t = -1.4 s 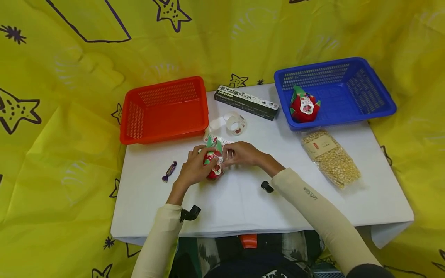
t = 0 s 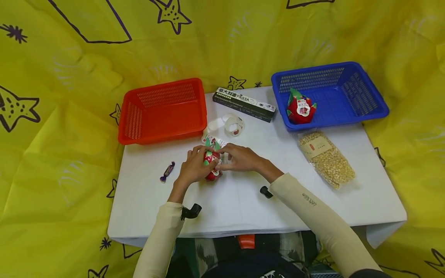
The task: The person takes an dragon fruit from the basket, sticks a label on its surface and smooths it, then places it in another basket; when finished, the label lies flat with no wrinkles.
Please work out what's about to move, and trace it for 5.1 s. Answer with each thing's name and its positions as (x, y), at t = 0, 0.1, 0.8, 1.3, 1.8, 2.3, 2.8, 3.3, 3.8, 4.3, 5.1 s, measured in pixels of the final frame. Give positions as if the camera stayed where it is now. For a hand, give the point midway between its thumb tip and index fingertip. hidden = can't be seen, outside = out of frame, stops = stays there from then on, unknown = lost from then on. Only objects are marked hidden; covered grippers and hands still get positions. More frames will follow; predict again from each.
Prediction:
red plush dragon fruit with green leaves and a label: (212, 164) (211, 165) (204, 164) (203, 164) (215, 160) (245, 129) (299, 96) (321, 92) (333, 94) (333, 102) (327, 103)
left hand: (218, 156) (215, 153) (197, 159) (197, 159) (201, 162) stops
right hand: (219, 161) (216, 159) (202, 163) (202, 164) (214, 161) (245, 129) (299, 95) (323, 89) (334, 92) (332, 104) (328, 100)

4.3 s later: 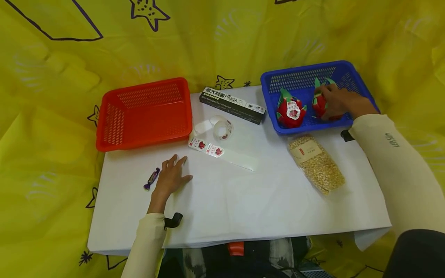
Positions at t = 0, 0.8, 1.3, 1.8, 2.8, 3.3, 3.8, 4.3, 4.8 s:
right hand: (323, 106) (319, 101) (320, 101) (324, 98) (331, 99) (330, 99) (322, 100) stops

